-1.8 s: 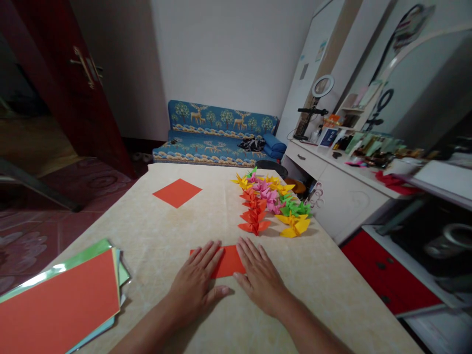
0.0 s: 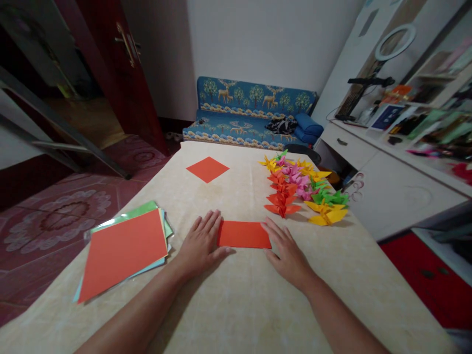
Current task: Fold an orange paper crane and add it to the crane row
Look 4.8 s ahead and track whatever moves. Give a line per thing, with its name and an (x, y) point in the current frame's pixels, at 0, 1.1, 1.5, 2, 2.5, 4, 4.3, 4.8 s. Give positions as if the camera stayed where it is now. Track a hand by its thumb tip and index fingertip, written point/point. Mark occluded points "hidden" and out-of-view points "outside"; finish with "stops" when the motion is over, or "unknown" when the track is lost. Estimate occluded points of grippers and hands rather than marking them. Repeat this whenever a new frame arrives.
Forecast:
folded orange origami paper: (243, 234) (248, 241) (241, 256) (234, 243) stops
left hand: (229, 250)/(224, 218) (224, 234)/(234, 243) (231, 269)/(245, 260) (225, 250)/(223, 257) (225, 250)/(225, 250) (231, 253)/(233, 250) stops
right hand: (269, 248)/(261, 225) (272, 249)/(257, 241) (266, 271)/(248, 270) (240, 237)/(243, 240) (240, 237)/(240, 227) (239, 234)/(235, 230) (245, 232)/(244, 225) (247, 233)/(244, 225)

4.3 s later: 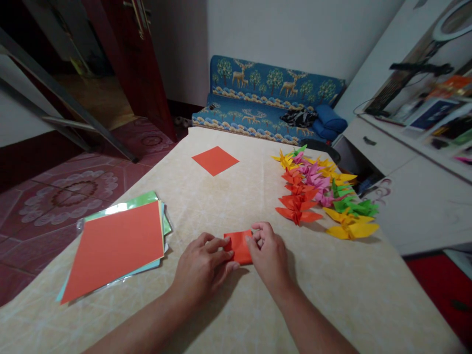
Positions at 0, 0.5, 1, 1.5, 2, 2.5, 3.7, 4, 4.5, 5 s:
folded orange origami paper: (239, 248) (238, 247) (239, 248) (240, 249) (239, 248) (240, 249) (235, 257) (234, 268) (232, 265) (242, 220)
left hand: (234, 263)/(237, 258) (236, 264)/(237, 258) (224, 254)/(233, 255) (227, 256)/(232, 254) (222, 254)/(234, 252) (216, 257)/(234, 250) (229, 250)/(237, 251) (230, 255)/(236, 254) (230, 252)/(236, 253) (242, 205)/(245, 197)
right hand: (252, 238)/(252, 229) (254, 238)/(252, 229) (251, 238)/(251, 239) (246, 245)/(251, 239) (248, 246)/(250, 239) (252, 264)/(244, 256) (246, 258)/(244, 246) (252, 262)/(247, 259) (252, 255)/(248, 257) (253, 215)/(254, 212)

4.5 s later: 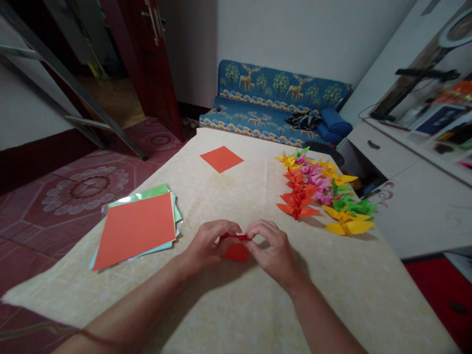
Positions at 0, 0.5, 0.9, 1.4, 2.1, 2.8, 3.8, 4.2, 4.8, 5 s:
folded orange origami paper: (236, 248) (245, 212) (246, 211) (249, 210) (248, 211) (257, 206) (254, 213) (252, 213) (251, 218) (250, 219)
left hand: (235, 237)/(240, 238) (246, 199)/(249, 191) (250, 200)/(246, 191) (251, 200)/(247, 192) (250, 201)/(247, 194) (251, 199)/(248, 198) (254, 201)/(252, 202) (253, 201)/(252, 203) (251, 199)/(249, 203) (251, 200)/(248, 203)
right hand: (253, 242)/(250, 241) (255, 209)/(256, 206) (255, 207)/(260, 200) (259, 206)/(264, 197) (259, 206)/(260, 208) (261, 203)/(260, 206) (258, 207)/(257, 210) (257, 209)/(256, 213) (254, 210)/(253, 214) (254, 211)/(253, 214)

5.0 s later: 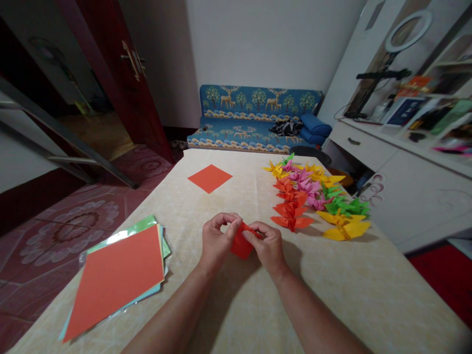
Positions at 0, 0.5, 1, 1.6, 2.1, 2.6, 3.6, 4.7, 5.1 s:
folded orange origami paper: (243, 241) (244, 238) (242, 241) (241, 242) (233, 233) (243, 226) (249, 224) (253, 221) (254, 221)
left hand: (240, 220)/(238, 224) (244, 224)/(238, 217) (244, 223)/(243, 225) (242, 221)/(239, 223) (231, 214)/(230, 218) (236, 216)/(238, 219) (240, 220)/(235, 218) (242, 223)/(238, 221) (242, 222)/(239, 220)
right hand: (245, 231)/(245, 235) (248, 228)/(249, 234) (246, 230)/(248, 235) (251, 224)/(260, 240) (248, 237)/(238, 231) (253, 226)/(253, 233) (262, 221)/(264, 224) (266, 219)/(268, 222) (266, 219)/(269, 221)

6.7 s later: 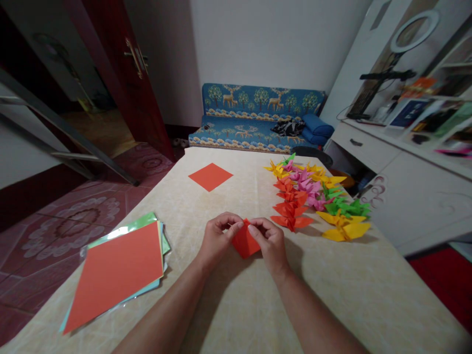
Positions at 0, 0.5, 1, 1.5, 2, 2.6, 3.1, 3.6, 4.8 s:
folded orange origami paper: (246, 239) (243, 243) (247, 241) (248, 243) (249, 244) (247, 246) (248, 247) (246, 247) (242, 225)
left hand: (242, 223)/(244, 226) (242, 223)/(242, 229) (242, 224)/(242, 229) (244, 228)/(244, 232) (245, 227)/(245, 232) (245, 228)/(245, 232) (248, 229)/(247, 232) (248, 231)/(244, 235) (235, 217)/(232, 222)

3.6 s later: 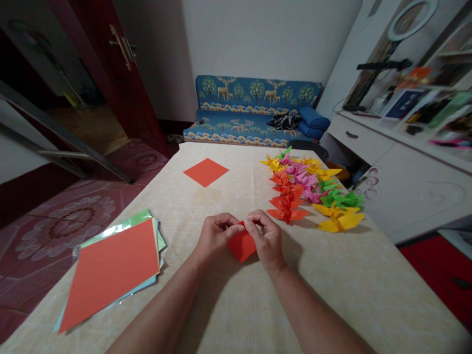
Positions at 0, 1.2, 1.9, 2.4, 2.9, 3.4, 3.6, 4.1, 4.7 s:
folded orange origami paper: (242, 242) (238, 220) (237, 225) (239, 224) (235, 225) (240, 217) (240, 217) (241, 213) (240, 242)
left hand: (243, 225)/(240, 230) (230, 212)/(227, 217) (232, 213)/(230, 218) (234, 214)/(232, 216) (223, 206)/(226, 201) (234, 212)/(232, 226) (237, 213)/(232, 227) (227, 209)/(228, 217) (239, 225)/(236, 231)

